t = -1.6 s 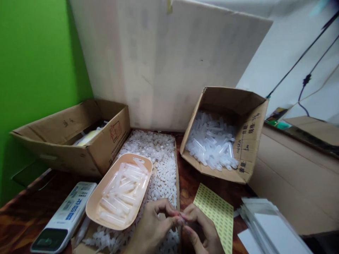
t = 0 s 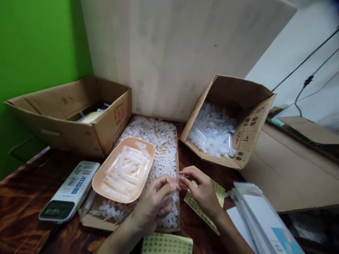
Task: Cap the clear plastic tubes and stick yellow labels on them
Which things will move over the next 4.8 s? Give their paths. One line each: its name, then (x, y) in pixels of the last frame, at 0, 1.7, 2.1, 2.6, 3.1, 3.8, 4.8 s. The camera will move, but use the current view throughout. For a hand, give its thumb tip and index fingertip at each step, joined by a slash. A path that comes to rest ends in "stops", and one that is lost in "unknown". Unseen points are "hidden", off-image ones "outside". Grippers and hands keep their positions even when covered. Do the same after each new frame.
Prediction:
clear plastic tube: (169, 195) (187, 202) (183, 202) (186, 201) (179, 194) (174, 190) (172, 192)
folded yellow label sheet: (167, 246) (167, 246) (167, 246) (167, 246) (167, 246) (177, 230) (176, 228)
left hand: (179, 183)/(172, 190) (195, 207)/(191, 191) (192, 206)/(189, 203) (198, 205)/(193, 201) (184, 196)/(188, 193) (186, 196)/(184, 193) (189, 197)/(182, 201)
right hand: (181, 177)/(179, 177) (190, 202)/(186, 207) (194, 197)/(195, 217) (199, 199)/(192, 216) (195, 193)/(195, 201) (192, 206)/(200, 218) (189, 200)/(188, 203)

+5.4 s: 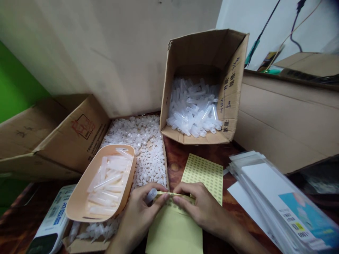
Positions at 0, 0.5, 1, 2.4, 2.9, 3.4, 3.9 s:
clear plastic tube: (151, 195) (155, 196) (159, 197) (156, 196) (156, 198) (161, 196) (168, 201)
folded yellow label sheet: (175, 226) (176, 228) (178, 229) (178, 227) (180, 230) (182, 234) (182, 234)
left hand: (169, 193)/(168, 195) (166, 193)/(167, 196) (165, 195)/(170, 198) (156, 195)/(163, 199) (161, 196)/(165, 203) (165, 200)/(173, 192) (165, 202)/(176, 197)
right hand: (172, 197)/(172, 203) (171, 195)/(171, 204) (172, 196)/(170, 202) (170, 198)/(168, 191) (175, 200)/(170, 203) (177, 197)/(176, 203) (173, 200)/(175, 208)

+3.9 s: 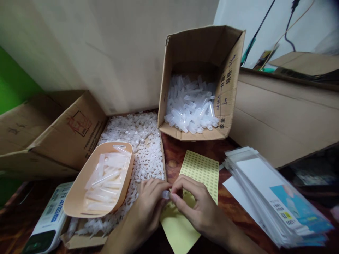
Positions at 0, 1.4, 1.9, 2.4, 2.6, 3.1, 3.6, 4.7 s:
clear plastic tube: (166, 195) hidden hidden (137, 184) (137, 184) hidden hidden hidden
folded yellow label sheet: (180, 227) hidden hidden (173, 209) (176, 213) (176, 223) stops

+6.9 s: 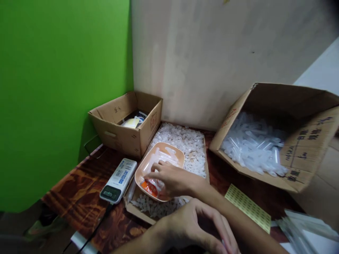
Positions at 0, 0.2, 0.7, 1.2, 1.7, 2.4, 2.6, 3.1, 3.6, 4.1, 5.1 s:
clear plastic tube: hidden hidden (203, 221) hidden hidden (210, 213) (211, 208) (216, 213) (222, 213) (223, 208) (229, 218)
orange and white snack packet: (150, 188) (169, 190) (215, 194) (223, 201) stops
left hand: outside outside/(227, 252) (211, 191)/(216, 205) unknown
right hand: (160, 196)/(146, 183) (162, 183)/(156, 162) (210, 182)/(211, 175) (183, 153)/(184, 150) (206, 166)/(202, 163) (231, 212)/(229, 208) (229, 212)/(227, 207) (224, 212)/(220, 213) (226, 219)/(223, 213) (238, 208)/(240, 230) (241, 213)/(241, 237)

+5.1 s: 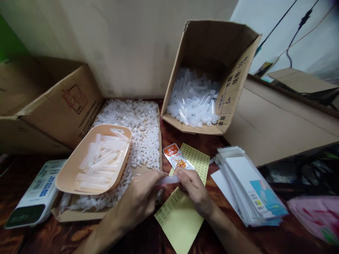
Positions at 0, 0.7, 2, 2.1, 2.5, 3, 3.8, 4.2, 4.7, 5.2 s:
clear plastic tube: (168, 180) (194, 154) (184, 185) (184, 187) (181, 189) (180, 191) (179, 193) (178, 192) (177, 185) (173, 188)
folded yellow label sheet: (179, 220) (183, 216) (171, 208) (170, 209) (171, 213) (167, 211) (172, 216) (174, 216) (165, 214) (161, 221)
left hand: (160, 185)/(170, 183) (173, 214)/(168, 197) (163, 179)/(166, 181) (163, 179)/(166, 183) (166, 184)/(168, 185) (165, 184)/(165, 186) (161, 183)/(163, 189) (158, 184)/(163, 190) (162, 181)/(164, 188) (167, 185)/(169, 193)
right hand: (177, 171)/(180, 190) (196, 154)/(188, 156) (168, 181)/(169, 188) (168, 181)/(170, 188) (170, 186)/(171, 192) (169, 185)/(170, 193) (167, 189)/(168, 197) (167, 190)/(168, 198) (165, 183)/(162, 186) (163, 186)/(159, 185)

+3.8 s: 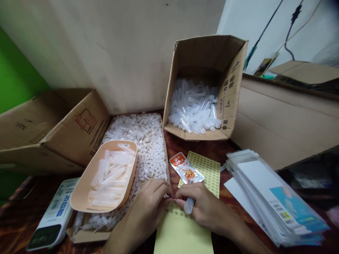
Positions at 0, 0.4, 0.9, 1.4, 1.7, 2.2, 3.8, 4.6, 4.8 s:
clear plastic tube: (189, 205) (188, 204) (186, 197) (182, 200) (182, 200) (181, 201) hidden hidden hidden
folded yellow label sheet: (182, 231) (183, 232) (173, 230) (170, 237) stops
left hand: (169, 195)/(172, 201) (166, 196)/(171, 203) (169, 193)/(172, 201) (175, 197)/(177, 205) (175, 196)/(176, 203) (175, 197)/(175, 203) (162, 185)/(166, 174) (152, 185)/(159, 182) (151, 184)/(158, 183)
right hand: (176, 201)/(178, 210) (176, 203)/(178, 211) (173, 194)/(170, 198) (171, 198)/(167, 197) (172, 198)/(169, 199) (174, 199)/(172, 201) (105, 147)/(105, 133) (185, 120)/(177, 111) (188, 116)/(185, 94)

